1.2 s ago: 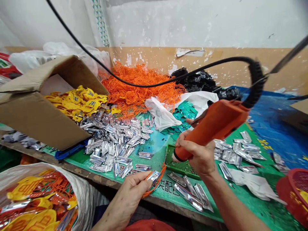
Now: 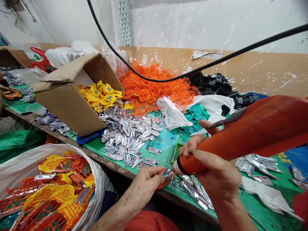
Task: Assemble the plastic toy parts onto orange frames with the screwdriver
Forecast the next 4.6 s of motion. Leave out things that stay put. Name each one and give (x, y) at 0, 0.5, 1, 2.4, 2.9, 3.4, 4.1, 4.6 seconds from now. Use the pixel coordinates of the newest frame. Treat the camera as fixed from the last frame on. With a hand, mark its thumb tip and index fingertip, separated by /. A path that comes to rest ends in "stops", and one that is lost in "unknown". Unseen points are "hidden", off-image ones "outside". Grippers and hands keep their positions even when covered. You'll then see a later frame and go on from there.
orange electric screwdriver: (245, 136) (246, 141) (248, 146) (217, 133) (216, 134) (235, 129) (256, 109) (242, 113)
orange toy frame with silver part: (165, 176) (165, 178) (162, 177) (162, 166) (165, 167) (165, 166) (163, 150) (182, 114)
left hand: (171, 176)/(177, 182) (171, 178)/(177, 183) (169, 177)/(172, 181) (165, 162)/(161, 165) (170, 164)/(165, 167) (169, 163)/(164, 152) (165, 151)/(167, 147) (187, 128)/(197, 124)
right hand: (194, 150)/(198, 127) (185, 154)/(197, 128) (181, 158)/(193, 133) (187, 141)/(189, 143) (185, 142)/(188, 143) (197, 137)/(201, 137) (206, 130)/(213, 119) (196, 139)/(203, 131)

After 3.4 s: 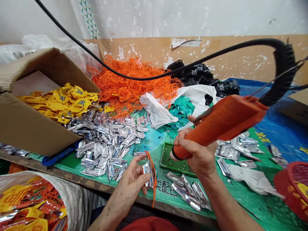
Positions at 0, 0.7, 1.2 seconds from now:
orange electric screwdriver: (218, 125) (237, 99) (223, 105)
orange toy frame with silver part: (151, 175) (145, 159) (161, 113)
left hand: (154, 171)/(150, 157) (147, 160)/(150, 154) (168, 129)/(179, 122)
right hand: (180, 139)/(184, 138) (187, 130)/(195, 115) (178, 140)/(187, 129)

